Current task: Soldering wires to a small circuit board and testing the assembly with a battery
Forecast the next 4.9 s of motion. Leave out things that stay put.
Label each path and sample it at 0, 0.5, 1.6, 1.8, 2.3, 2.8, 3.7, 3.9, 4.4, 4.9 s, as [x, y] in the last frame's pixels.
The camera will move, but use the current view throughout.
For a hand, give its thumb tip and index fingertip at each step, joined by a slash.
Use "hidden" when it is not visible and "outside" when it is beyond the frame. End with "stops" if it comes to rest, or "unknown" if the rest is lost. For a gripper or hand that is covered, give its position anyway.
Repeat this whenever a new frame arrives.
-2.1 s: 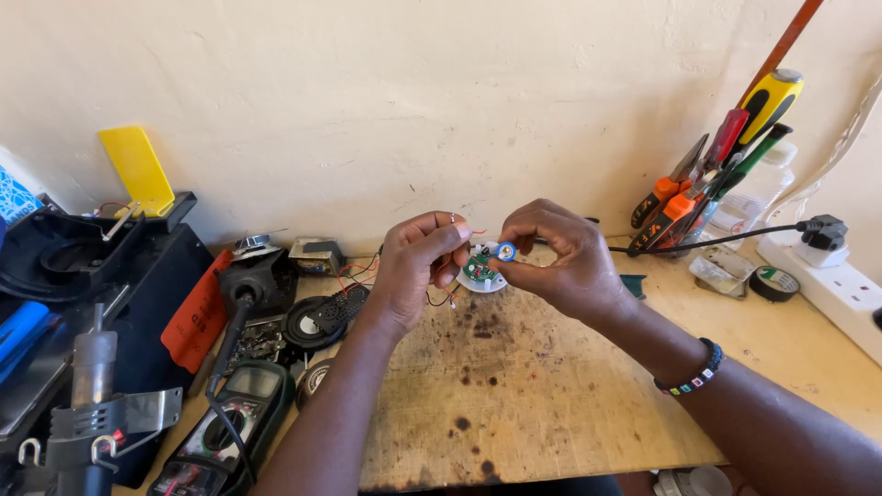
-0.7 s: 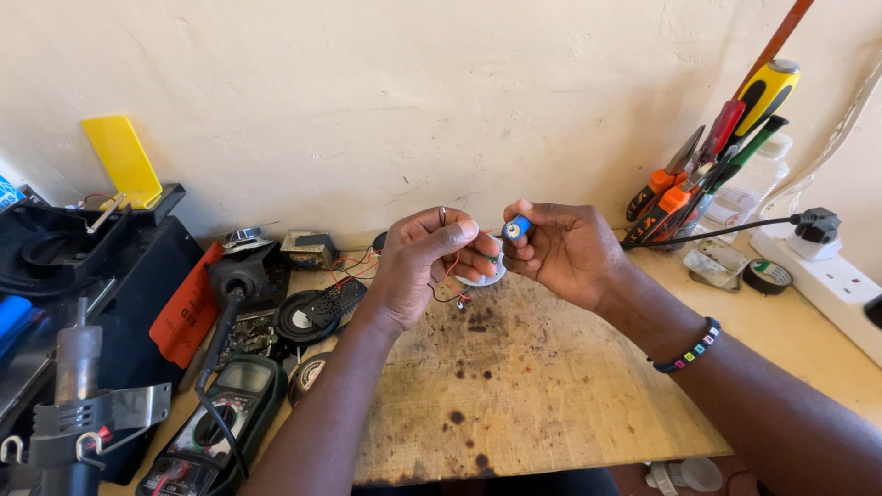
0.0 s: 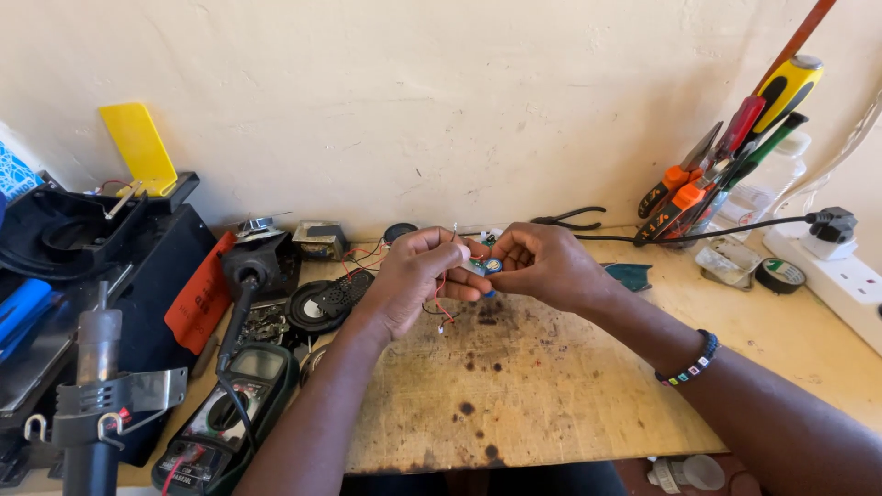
black corded soldering iron: [241, 306] [241, 306] [241, 306] [241, 306] [230, 344] [436, 141] [541, 189] [552, 184] [554, 193] [554, 198]
thin red and black wire lead with connector: [441, 306] [441, 308] [453, 307] [462, 310] [464, 298] [459, 307] stops
right hand: [489, 287]/[493, 265] [490, 282]/[502, 265] [514, 247]/[501, 236] [495, 221]/[482, 212] [242, 320]/[209, 317] [416, 116]/[424, 128] [535, 187]/[554, 174] [554, 166]/[563, 166] [549, 169]/[556, 179] [546, 176]/[552, 184]

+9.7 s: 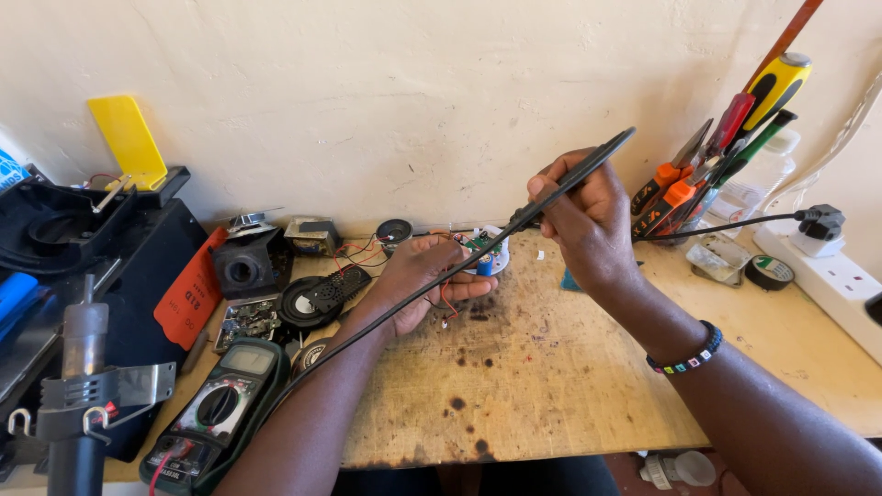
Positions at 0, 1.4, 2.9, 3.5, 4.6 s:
blue cylindrical battery: [485, 267] [485, 265] [475, 246] [483, 245] [476, 240]
black corded soldering iron: [546, 200] [544, 188] [509, 196] [522, 195] [509, 197]
thin red and black wire lead with connector: [446, 303] [446, 302] [421, 297] [431, 298] [432, 287]
left hand: [470, 253]/[471, 258] [469, 252]/[471, 257] [448, 239]/[445, 246] [475, 269]/[472, 257] [467, 258]/[471, 244]
right hand: [538, 181]/[545, 186] [531, 179]/[547, 175] [497, 210]/[483, 209] [496, 208]/[490, 192] [474, 263]/[482, 193]

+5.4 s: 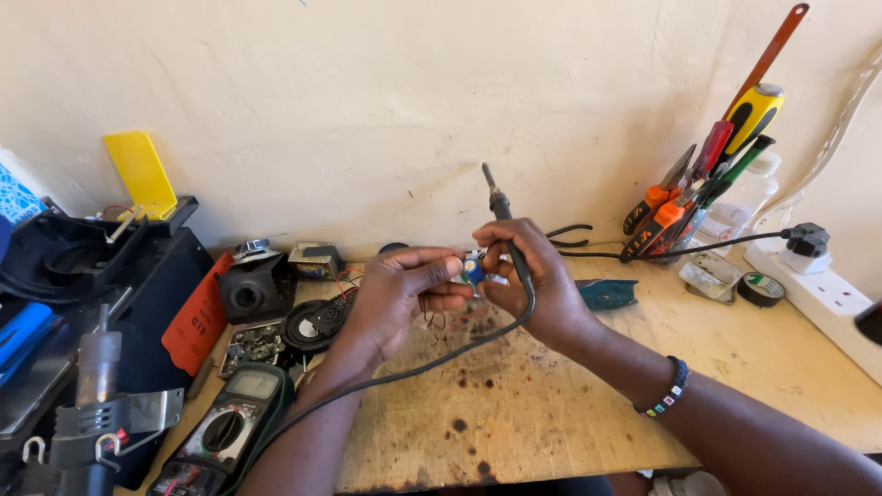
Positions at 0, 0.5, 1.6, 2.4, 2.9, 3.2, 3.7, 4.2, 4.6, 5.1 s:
blue cylindrical battery: [473, 271] [473, 305] stops
black corded soldering iron: [506, 225] [498, 255] [494, 249] [499, 251] [499, 251] [516, 235] [556, 161] [529, 192] [529, 187] [516, 201]
thin red and black wire lead with connector: [431, 317] [425, 334] [439, 329] stops
left hand: [457, 267]/[459, 255] [470, 290]/[472, 281] [466, 279]/[469, 282] [475, 283]/[475, 280] [467, 281]/[470, 281] [468, 283]/[469, 285] stops
right hand: [480, 284]/[481, 236] [481, 292]/[472, 260] [483, 289]/[474, 262] [483, 275]/[479, 262] [483, 270]/[476, 255] [500, 241]/[490, 214] [572, 103]/[537, 166] [526, 160]/[518, 186] [510, 197]/[514, 191] [494, 211]/[499, 206]

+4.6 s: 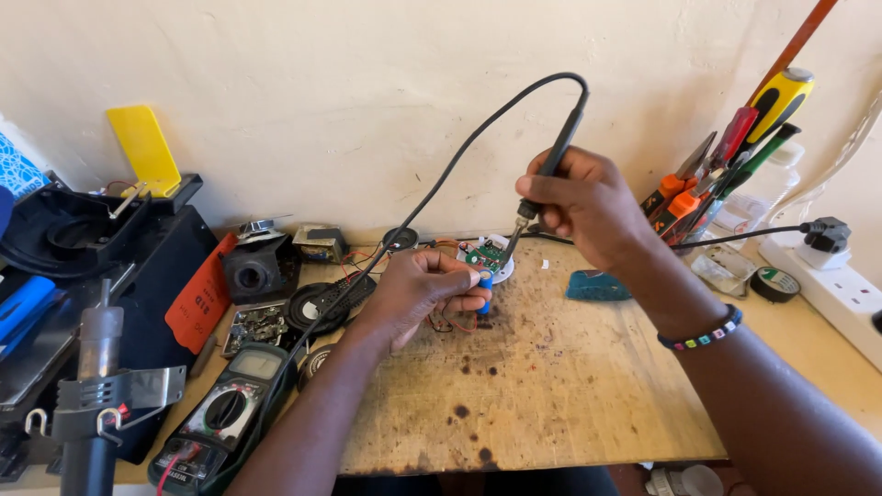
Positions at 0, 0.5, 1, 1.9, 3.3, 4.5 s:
black corded soldering iron: [543, 176] [529, 190] [528, 194] stops
right hand: [523, 186]/[527, 180] [507, 200]/[512, 195] [507, 205]/[510, 200] [510, 207]/[509, 201] [509, 211]/[510, 204] [509, 215]/[510, 204]

